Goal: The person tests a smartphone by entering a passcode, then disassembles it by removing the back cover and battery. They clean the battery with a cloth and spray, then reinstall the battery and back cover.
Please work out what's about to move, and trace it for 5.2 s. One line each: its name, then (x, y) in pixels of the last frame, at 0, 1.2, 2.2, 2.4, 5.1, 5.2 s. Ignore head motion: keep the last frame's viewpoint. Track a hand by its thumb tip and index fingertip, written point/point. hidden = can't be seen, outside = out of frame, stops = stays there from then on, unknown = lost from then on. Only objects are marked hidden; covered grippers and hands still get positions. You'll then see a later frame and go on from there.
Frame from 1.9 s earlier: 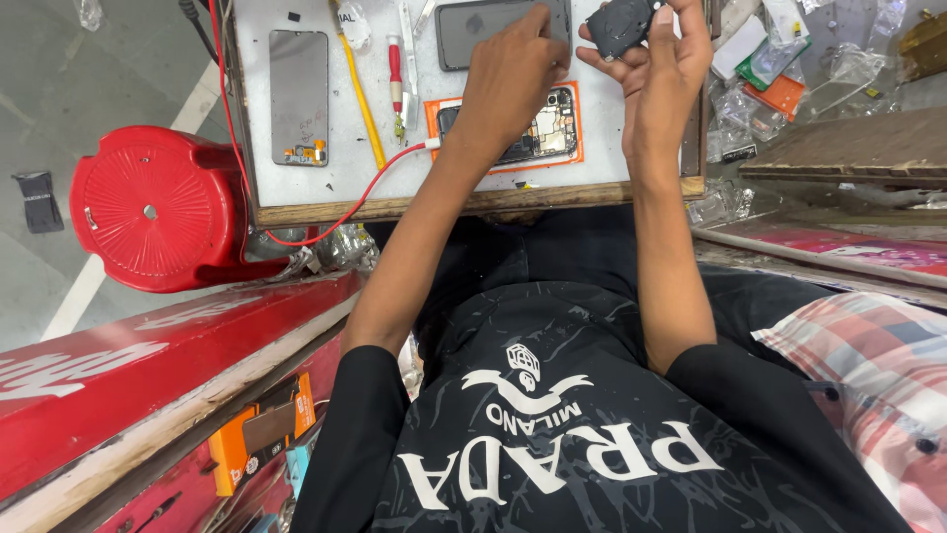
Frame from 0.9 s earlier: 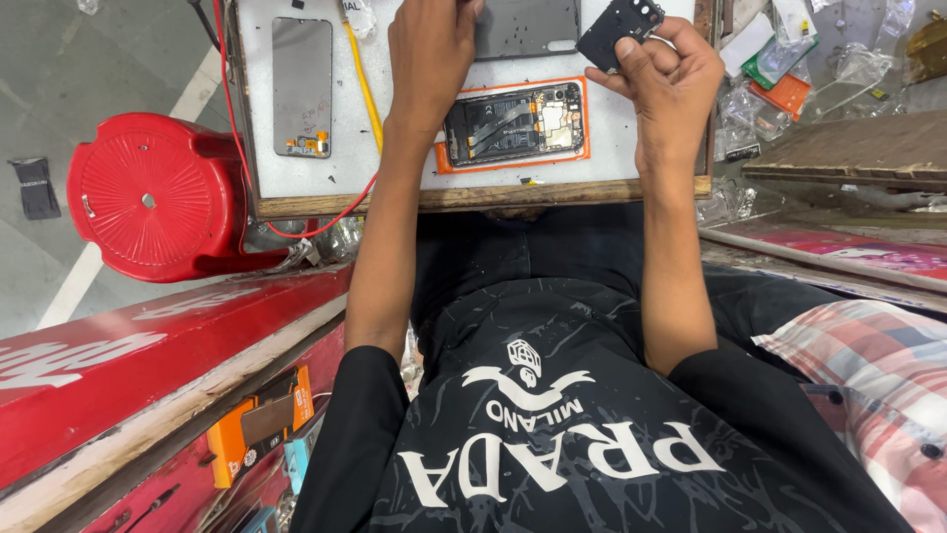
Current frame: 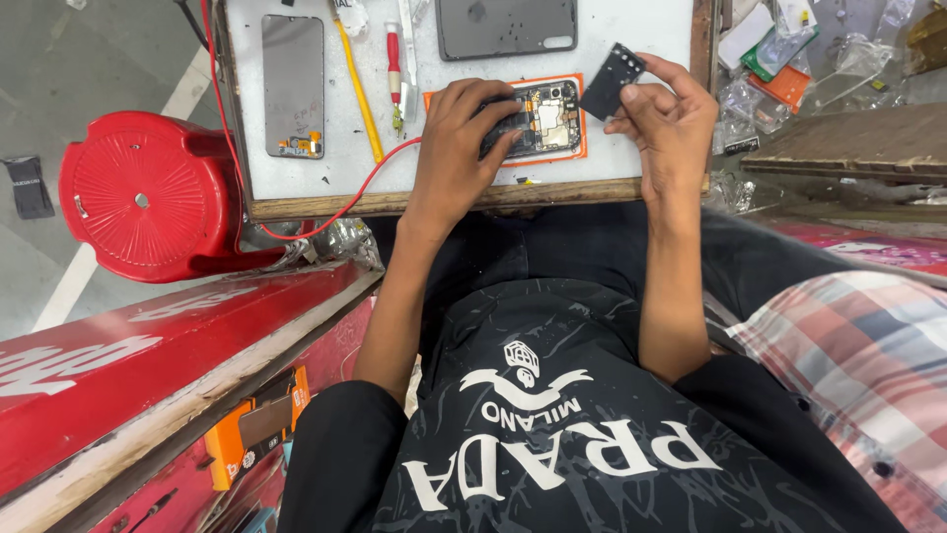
small black motherboard cover plate: (611, 81) (476, 66) (627, 62) (628, 57) (618, 68) (618, 68)
yellow toothbrush: (358, 84) (358, 84) (353, 62) (318, 41) (342, 59) (342, 60)
left hand: (520, 134)/(517, 102) (483, 113)/(471, 84) (362, 84)/(342, 68) (327, 76)/(316, 62) (351, 94)/(341, 69) (352, 96)/(341, 70)
right hand: (623, 88)/(633, 56) (608, 103)/(599, 87) (631, 75)/(651, 37) (629, 69)/(650, 33) unknown

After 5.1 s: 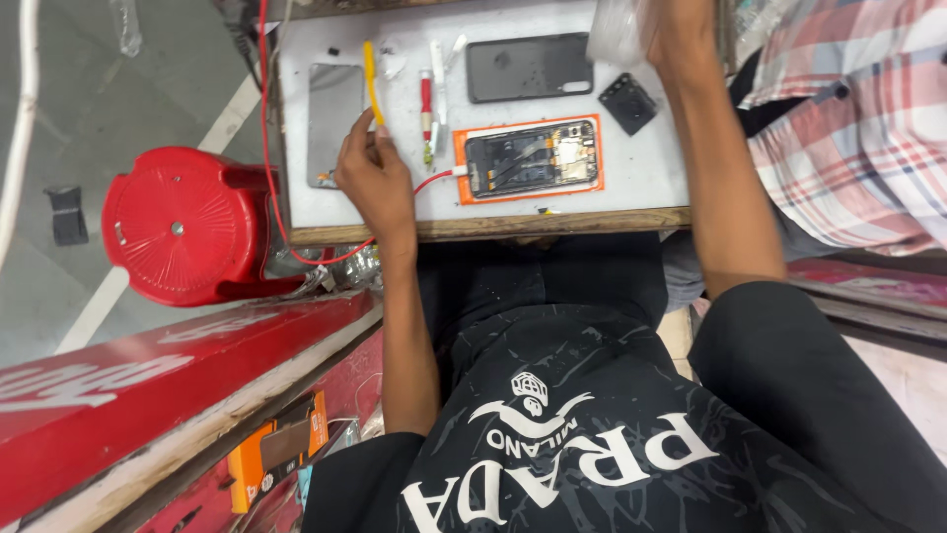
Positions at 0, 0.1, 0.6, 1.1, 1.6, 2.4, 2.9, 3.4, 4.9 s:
yellow toothbrush: (374, 101) (374, 102) (371, 99) (385, 148) (339, 157) (361, 162) (297, 173) (172, 228) (533, 176)
clear spray bottle: hidden (623, 56) (671, 111) (442, 152) (383, 159) (404, 161) (517, 99) (613, 47) hidden
left hand: (380, 131)/(372, 109) (380, 133)/(372, 110) (379, 131)/(362, 97) (386, 177)/(374, 145) (354, 187)/(335, 155) (370, 186)/(353, 153) (316, 196)/(287, 169) (211, 221)/(170, 216) (507, 195)/(532, 167)

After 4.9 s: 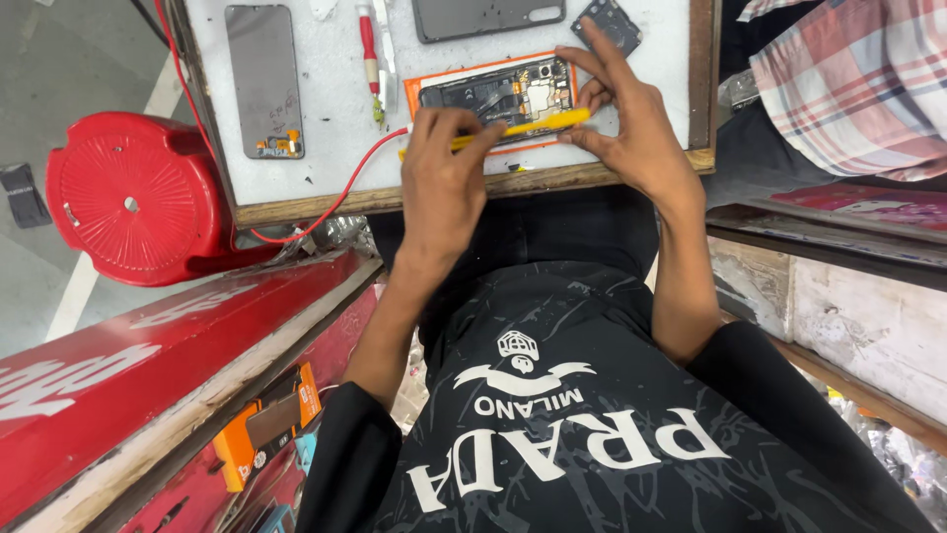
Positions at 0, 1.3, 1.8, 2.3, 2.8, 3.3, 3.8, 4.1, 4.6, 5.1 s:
yellow toothbrush: (499, 133) (505, 126) (510, 137) (506, 127) (498, 138) (492, 124) (499, 127) (460, 141) (456, 156) (485, 150)
left hand: (474, 156)/(498, 122) (477, 170)/(507, 126) (480, 165)/(514, 128) (477, 157)/(511, 121) (467, 165)/(501, 130) (464, 164)/(494, 123) (474, 158)/(503, 122) (438, 179)/(461, 137) (437, 191)/(463, 148) (460, 179)/(489, 140)

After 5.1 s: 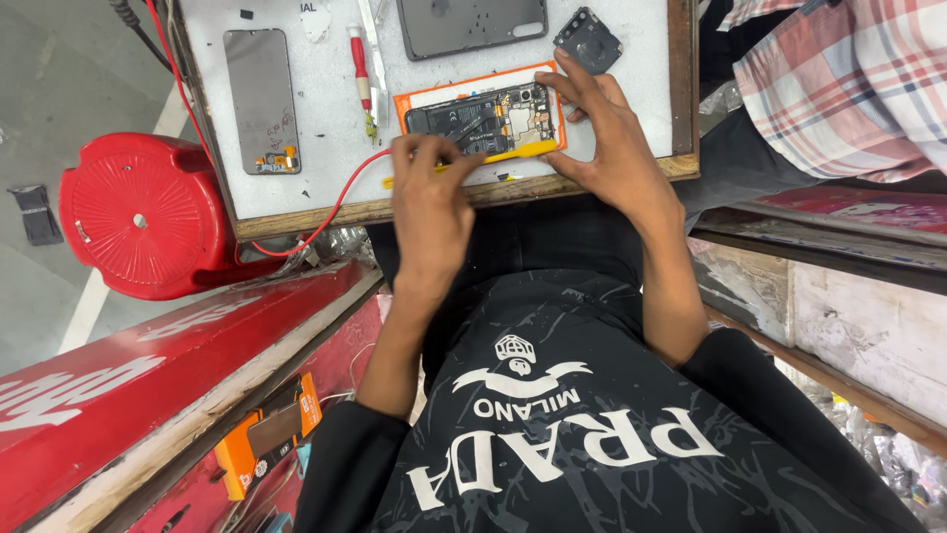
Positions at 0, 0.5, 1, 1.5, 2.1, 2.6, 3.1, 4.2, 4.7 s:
small black motherboard cover plate: (587, 41) (587, 41) (587, 41) (587, 41) (587, 41) (583, 50) (582, 23) (596, 26) (591, 17)
yellow toothbrush: (473, 161) (472, 158) (310, 129) (317, 71) (323, 90) stops
left hand: (451, 189)/(478, 152) (450, 186)/(476, 147) (307, 154)/(305, 133) (327, 106)/(325, 80) (496, 169)/(483, 95) (485, 158)/(477, 101) (486, 161)/(478, 98) unknown
right hand: (538, 162)/(556, 48) (538, 160)/(556, 46) (533, 160)/(559, 41) (523, 156)/(540, 47) (544, 133)/(544, 41) (573, 75)/(598, 17) (575, 30)/(573, 2) (588, 23)/(597, 1) (584, 20)/outside

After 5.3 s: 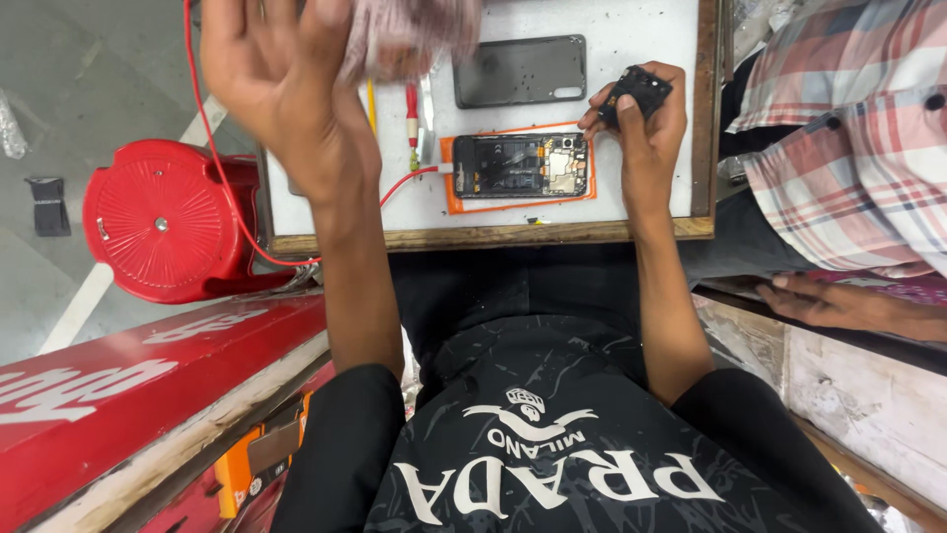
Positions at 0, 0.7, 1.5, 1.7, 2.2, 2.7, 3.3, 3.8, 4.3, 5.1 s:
small black motherboard cover plate: (635, 98) (487, 305) (527, 257) (525, 262) (540, 185) (554, 165) (561, 152) (562, 148) (550, 161) (569, 150)
pink patterned cloth: hidden (429, 272) (466, 298) (462, 301) (485, 223) (501, 203) (514, 176) (510, 164) (512, 164) (519, 188)
right hand: (623, 94)/(633, 77) (490, 322)/(454, 295) (530, 268)/(494, 258) (518, 273)/(496, 261) (531, 198)/(531, 172) (541, 174)/(538, 150) (544, 167)/(542, 155) (535, 164)/(536, 154) (543, 165)/(530, 160) (556, 164)/(539, 158)

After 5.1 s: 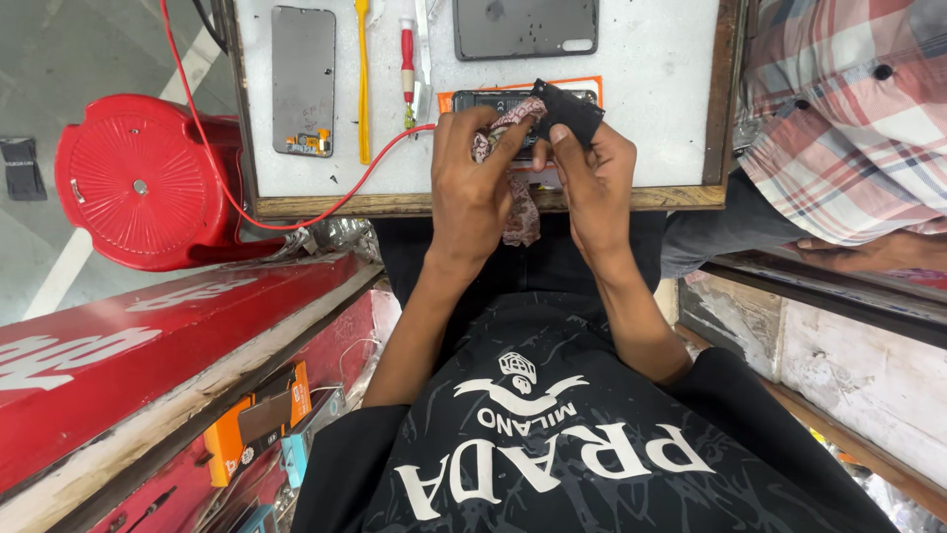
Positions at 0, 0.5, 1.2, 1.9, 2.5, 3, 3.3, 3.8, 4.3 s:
small black motherboard cover plate: (568, 113) (566, 118) (568, 113) (570, 112) (568, 112) (577, 111) (567, 115) (560, 126) (604, 102)
pink patterned cloth: (513, 155) (516, 159) (497, 181) (525, 130) (519, 135) (536, 116) (522, 170) (516, 169) (532, 163)
left hand: (498, 167)/(526, 112) (494, 157)/(523, 101) (476, 154)/(492, 119) (509, 171)/(531, 116) (506, 164)/(526, 125) (517, 160)/(532, 110) (502, 140)/(516, 98) (495, 154)/(521, 105) (501, 182)/(532, 144)
right hand: (554, 128)/(536, 122) (551, 125)/(534, 118) (566, 120)/(547, 119) (566, 113)/(550, 115) (563, 119)/(546, 115) (568, 120)/(555, 110) (567, 114)/(551, 106) (559, 129)/(544, 120) (599, 114)/(585, 97)

